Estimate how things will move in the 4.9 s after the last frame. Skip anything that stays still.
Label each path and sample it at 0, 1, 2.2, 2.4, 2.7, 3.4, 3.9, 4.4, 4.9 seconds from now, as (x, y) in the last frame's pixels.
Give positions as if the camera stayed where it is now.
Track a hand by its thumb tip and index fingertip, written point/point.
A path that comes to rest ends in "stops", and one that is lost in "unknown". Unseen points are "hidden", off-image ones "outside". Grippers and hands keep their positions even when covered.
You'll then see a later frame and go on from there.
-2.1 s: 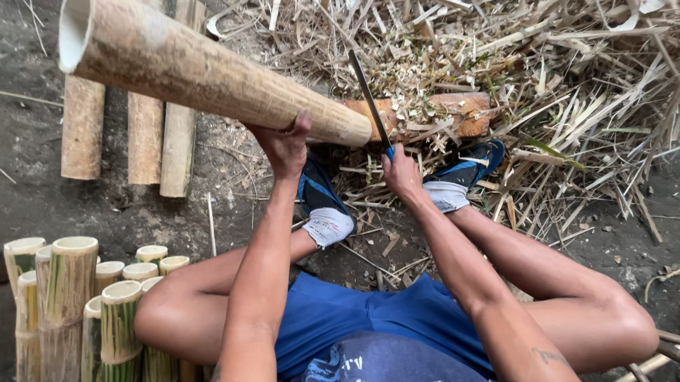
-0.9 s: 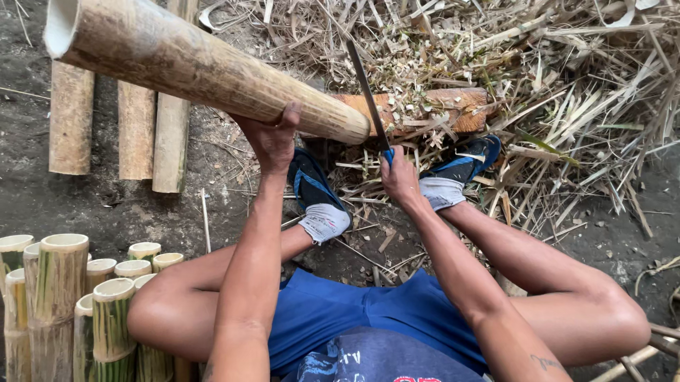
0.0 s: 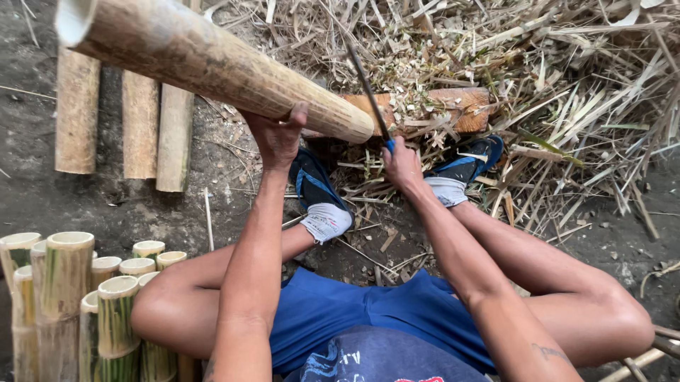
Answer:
pale bamboo tube: (216, 69) (215, 71) (214, 77) (205, 93) (208, 91) (226, 138) (275, 172) (303, 102) (268, 67)
machete with blue handle: (369, 95) (373, 87) (363, 110) (370, 91) (372, 69) (369, 112) (442, 107) (388, 132) (380, 144)
left hand: (305, 109)/(232, 82) (307, 115)/(245, 84) (313, 120)/(249, 96) (310, 127)/(279, 102) (311, 127)/(277, 103) (269, 147)/(249, 132) (318, 165)/(286, 135) (317, 129)/(278, 86) (318, 105)/(256, 59)
right hand: (384, 151)/(394, 148) (388, 150)/(395, 145) (382, 163)/(391, 158) (386, 156)/(394, 150) (384, 141)/(395, 131) (379, 165)/(388, 164) (417, 156)/(425, 158) (386, 177)/(392, 180) (383, 178)/(391, 179)

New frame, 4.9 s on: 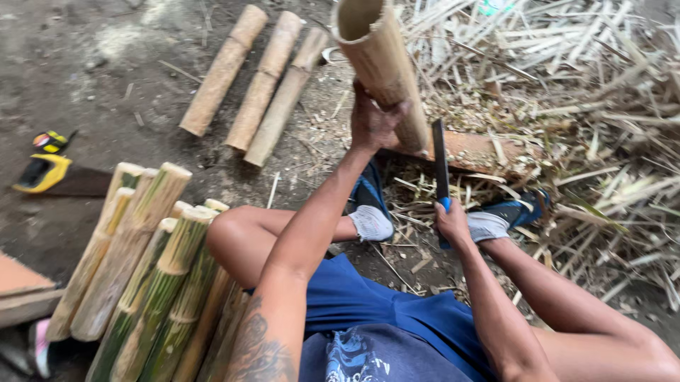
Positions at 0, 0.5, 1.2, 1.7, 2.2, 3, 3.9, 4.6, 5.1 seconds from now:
pale bamboo tube: (386, 69) (338, 51) (358, 69) (365, 63) (361, 53) (353, 58) (358, 64) (355, 67) (347, 68)
machete with blue handle: (441, 172) (407, 118) (406, 133) (440, 150) (438, 117) (439, 123) (436, 138) (435, 111) (444, 106)
orange-brown wooden block: (465, 152) (459, 152) (455, 165) (463, 148) stops
left hand: (415, 103)/(376, 64) (379, 83)/(328, 49) (389, 103)/(346, 64) (400, 96)/(350, 65) (399, 97)/(354, 67) (399, 93)/(341, 77) (405, 96)/(347, 80) (398, 105)/(346, 83) (391, 107)/(340, 80)
right hand: (437, 202)/(444, 206) (423, 158)/(430, 134) (425, 171)/(426, 146) (437, 193)/(447, 190) (438, 180)/(445, 174) (440, 173)/(448, 170) (436, 175)/(447, 173) (436, 168)/(446, 166) (442, 170)/(450, 171)

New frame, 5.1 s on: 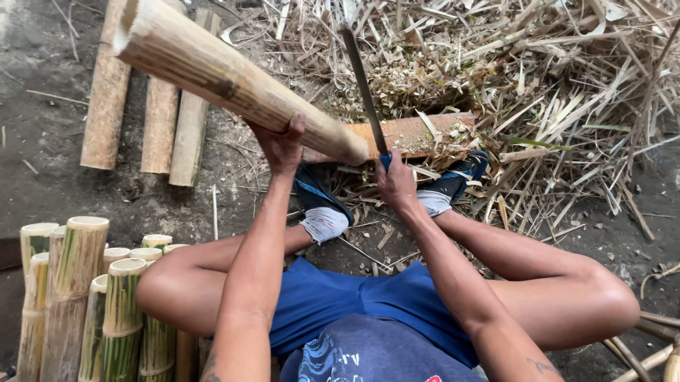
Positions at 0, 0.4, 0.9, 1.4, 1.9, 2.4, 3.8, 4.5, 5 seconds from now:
machete with blue handle: (365, 95) (360, 109) (376, 131) (369, 86) (362, 98) (363, 94) (371, 124) (361, 98) (372, 119)
left hand: (303, 120)/(240, 99) (308, 120)/(248, 96) (299, 120)/(241, 100) (299, 115)/(234, 101) (302, 115)/(239, 101) (302, 121)/(247, 100) (308, 130)/(267, 98) (297, 116)/(232, 100) (303, 121)/(239, 103)

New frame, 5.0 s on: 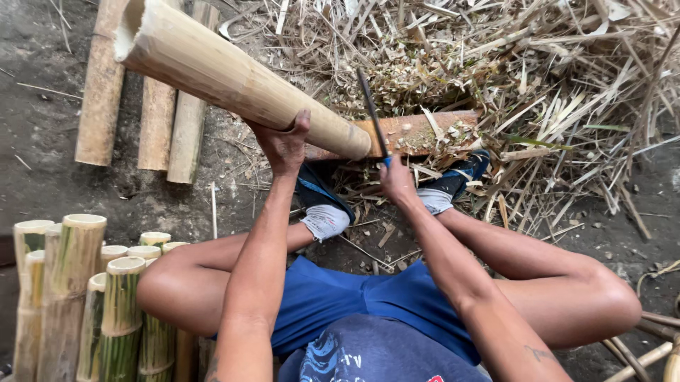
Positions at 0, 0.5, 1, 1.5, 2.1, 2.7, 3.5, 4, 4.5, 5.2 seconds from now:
pale bamboo tube: (242, 85) (247, 89) (246, 101) (238, 91) (243, 101) (243, 89) (236, 93) (246, 90) stops
machete with blue handle: (373, 117) (363, 113) (369, 126) (364, 86) (373, 118) (365, 92) (371, 81) (368, 96) (371, 87) (383, 129)
left hand: (306, 118)/(239, 99) (309, 124)/(258, 96) (302, 128)/(245, 102) (301, 116)/(228, 103) (303, 121)/(236, 101) (305, 126)/(250, 97) (295, 117)/(231, 101) (310, 119)/(246, 99) (309, 126)/(264, 96) (310, 127)/(253, 98)
right hand: (382, 160)/(391, 158) (378, 158)/(386, 158) (379, 168)/(390, 166) (379, 155)/(386, 152) (383, 160)/(392, 159) (383, 159)/(391, 156) (382, 155)/(391, 149) (381, 160)/(389, 157) (382, 153)/(392, 148) (391, 176)/(400, 173)

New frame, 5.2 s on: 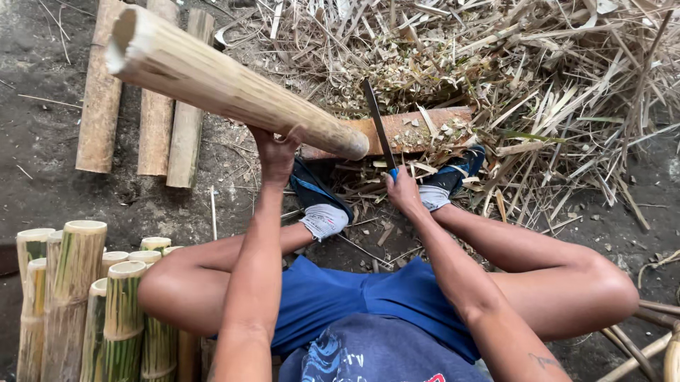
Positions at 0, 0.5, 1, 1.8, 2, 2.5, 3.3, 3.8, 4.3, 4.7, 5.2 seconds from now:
pale bamboo tube: (239, 93) (226, 94) (227, 96) (230, 95) (229, 98) (226, 93) (225, 100) (224, 105) (219, 101) (220, 101) (226, 100)
machete with blue handle: (379, 127) (357, 106) (367, 116) (364, 106) (360, 130) (362, 87) (359, 98) (361, 131) (360, 82) (359, 90) (357, 120)
left hand: (304, 128)/(246, 101) (300, 125)/(236, 105) (299, 125)/(235, 107) (299, 131)/(256, 100) (296, 129)/(240, 105) (293, 120)/(234, 103) (291, 127)/(246, 103) (284, 124)/(226, 106) (281, 119)/(226, 102) (281, 124)/(236, 102) (291, 126)/(253, 100)
right hand: (389, 174)/(398, 171) (376, 161)/(384, 159) (379, 160)/(388, 157) (382, 166)/(389, 161) (379, 174)/(389, 168) (375, 161)/(384, 152) (378, 160)/(387, 158) (376, 177)/(386, 173) (373, 153)/(383, 146) (376, 156)/(384, 152) (374, 160)/(384, 158)

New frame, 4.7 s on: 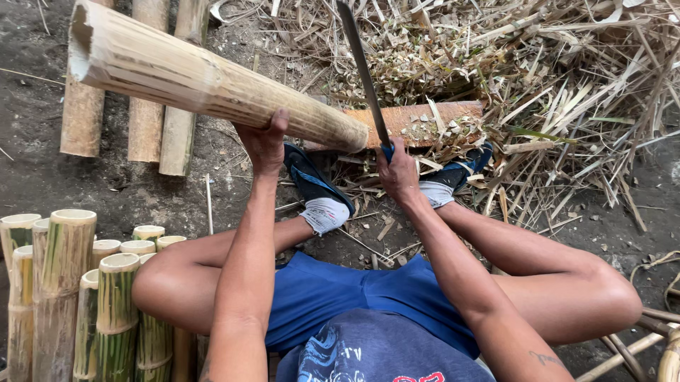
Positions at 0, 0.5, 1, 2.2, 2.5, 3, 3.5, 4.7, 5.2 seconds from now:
pale bamboo tube: (220, 88) (227, 87) (228, 85) (232, 93) (230, 99) (224, 86) (232, 87) (240, 87) (234, 100)
machete with blue handle: (365, 80) (361, 111) (368, 80) (367, 112) (364, 117) (370, 78) (366, 70) (376, 107) (380, 87)
left hand: (285, 114)/(237, 89) (295, 117)/(255, 88) (289, 115)/(224, 89) (290, 128)/(245, 96) (288, 129)/(246, 98) (290, 116)/(232, 93) (300, 118)/(240, 93) (295, 124)/(263, 89) (291, 126)/(242, 101)
right hand: (381, 150)/(388, 145) (377, 153)/(387, 151) (381, 155)/(389, 151) (380, 159)/(390, 155) (379, 163)/(389, 160) (384, 154)/(391, 148) (382, 145)/(391, 139) (385, 152)/(394, 151) (390, 156)/(400, 150)

